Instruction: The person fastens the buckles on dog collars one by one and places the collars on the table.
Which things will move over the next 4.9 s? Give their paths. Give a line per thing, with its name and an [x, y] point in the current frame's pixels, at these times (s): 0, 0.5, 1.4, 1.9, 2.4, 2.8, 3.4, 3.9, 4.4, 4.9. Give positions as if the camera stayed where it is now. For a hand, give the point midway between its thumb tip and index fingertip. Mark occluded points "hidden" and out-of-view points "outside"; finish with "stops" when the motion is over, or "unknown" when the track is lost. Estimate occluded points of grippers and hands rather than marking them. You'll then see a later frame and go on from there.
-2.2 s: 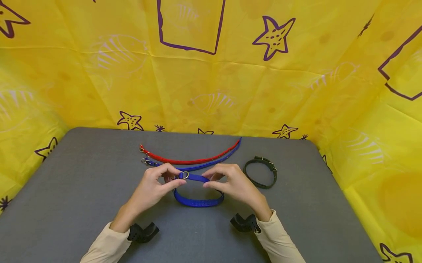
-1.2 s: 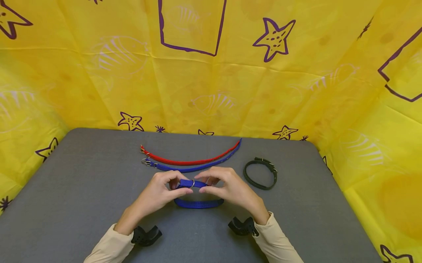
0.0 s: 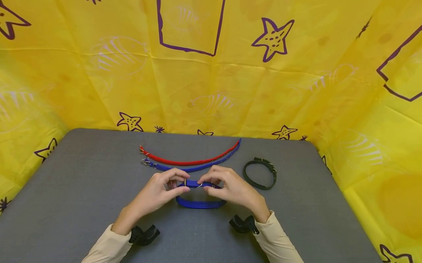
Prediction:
left hand: [186, 186] [186, 185] [177, 178] [181, 182] [185, 184] [182, 182] [183, 188] [183, 187] [180, 188] [182, 190]

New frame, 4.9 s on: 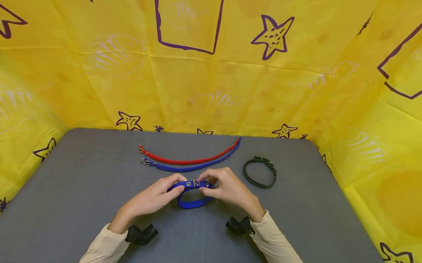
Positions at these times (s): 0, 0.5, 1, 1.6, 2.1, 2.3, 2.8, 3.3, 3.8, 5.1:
left hand: [182, 190] [184, 188] [178, 184] [183, 186] [182, 185] [184, 183] [189, 188] [185, 187] [188, 187] [190, 184]
right hand: [196, 188] [195, 188] [196, 186] [196, 185] [200, 182] [199, 182] [197, 183] [196, 182] [192, 181] [194, 177]

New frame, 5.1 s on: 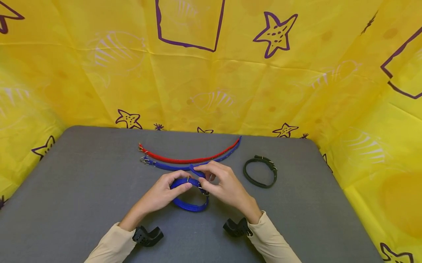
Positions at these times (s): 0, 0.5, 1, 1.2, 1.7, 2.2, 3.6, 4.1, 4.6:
blue dog collar: [190, 192] [190, 195] [190, 196] [190, 196] [188, 194] [189, 193] [234, 182] stops
dark green dog collar: [260, 172] [260, 172] [260, 172] [260, 172] [260, 172] [260, 172] [268, 170] stops
left hand: [190, 184] [191, 185] [191, 186] [191, 186] [187, 181] [187, 180] [157, 167] [148, 162] [144, 158]
right hand: [194, 176] [195, 183] [195, 185] [194, 185] [192, 187] [194, 186] [233, 169] [234, 166] [234, 158]

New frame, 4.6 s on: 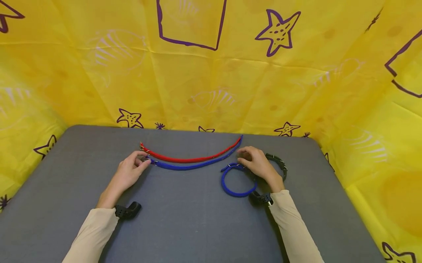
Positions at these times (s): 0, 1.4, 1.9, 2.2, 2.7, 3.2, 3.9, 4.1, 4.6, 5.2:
blue dog collar: [195, 167] [195, 168] [194, 168] [192, 163] [191, 170] [193, 178] [196, 184] [198, 185] [198, 186] [202, 193]
left hand: [145, 158] [142, 160] [138, 161] [134, 160] [130, 158] [132, 156] [142, 158] [145, 159] [156, 162] [170, 166]
right hand: [235, 157] [239, 158] [239, 157] [240, 157] [241, 158] [242, 162] [241, 162] [240, 160] [229, 164] [221, 171]

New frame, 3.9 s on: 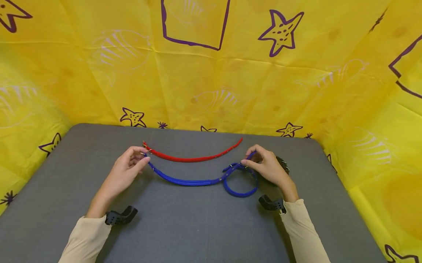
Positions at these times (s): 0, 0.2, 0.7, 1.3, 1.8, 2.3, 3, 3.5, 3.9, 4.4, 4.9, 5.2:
blue dog collar: [198, 183] [200, 183] [200, 184] [204, 192] [204, 196] [203, 199] [202, 193] stops
left hand: [145, 157] [148, 157] [158, 160] [173, 165] [183, 169] [187, 174] [191, 171] [195, 179] [195, 180] [193, 181] [193, 182] [192, 185]
right hand: [243, 161] [242, 160] [231, 164] [223, 170] [215, 175] [211, 181] [208, 182] [207, 185] stops

